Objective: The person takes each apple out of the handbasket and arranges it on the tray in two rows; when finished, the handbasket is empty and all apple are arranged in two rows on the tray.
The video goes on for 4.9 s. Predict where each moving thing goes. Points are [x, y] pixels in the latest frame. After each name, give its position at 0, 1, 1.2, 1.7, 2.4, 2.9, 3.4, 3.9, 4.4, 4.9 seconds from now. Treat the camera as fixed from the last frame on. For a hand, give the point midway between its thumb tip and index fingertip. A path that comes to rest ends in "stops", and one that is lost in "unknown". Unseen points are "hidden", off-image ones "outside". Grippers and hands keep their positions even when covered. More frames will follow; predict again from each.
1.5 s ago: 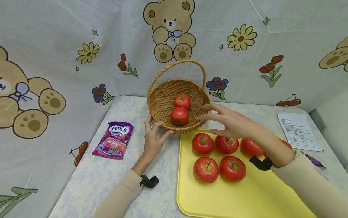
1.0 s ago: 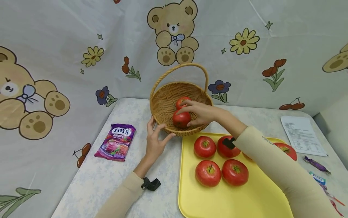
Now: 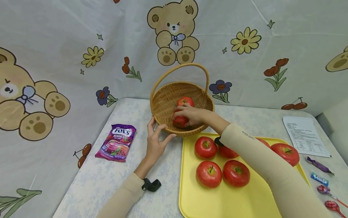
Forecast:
red apple: [181, 119] [198, 111] [210, 112] [247, 141] [267, 175] stops
right hand: [181, 124] [200, 114] [215, 115] [256, 144] [278, 174] [277, 175] [279, 175] [280, 163] [239, 135] [202, 113]

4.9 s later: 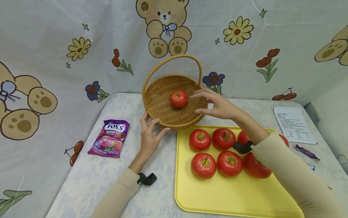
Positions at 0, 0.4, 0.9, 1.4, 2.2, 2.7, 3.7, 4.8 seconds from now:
red apple: [178, 99] [178, 99] [178, 100] [178, 101] [179, 100] [199, 103] [269, 146] [287, 172]
right hand: [196, 106] [181, 104] [176, 102] [178, 103] [179, 101] [201, 107] [275, 151] [290, 173]

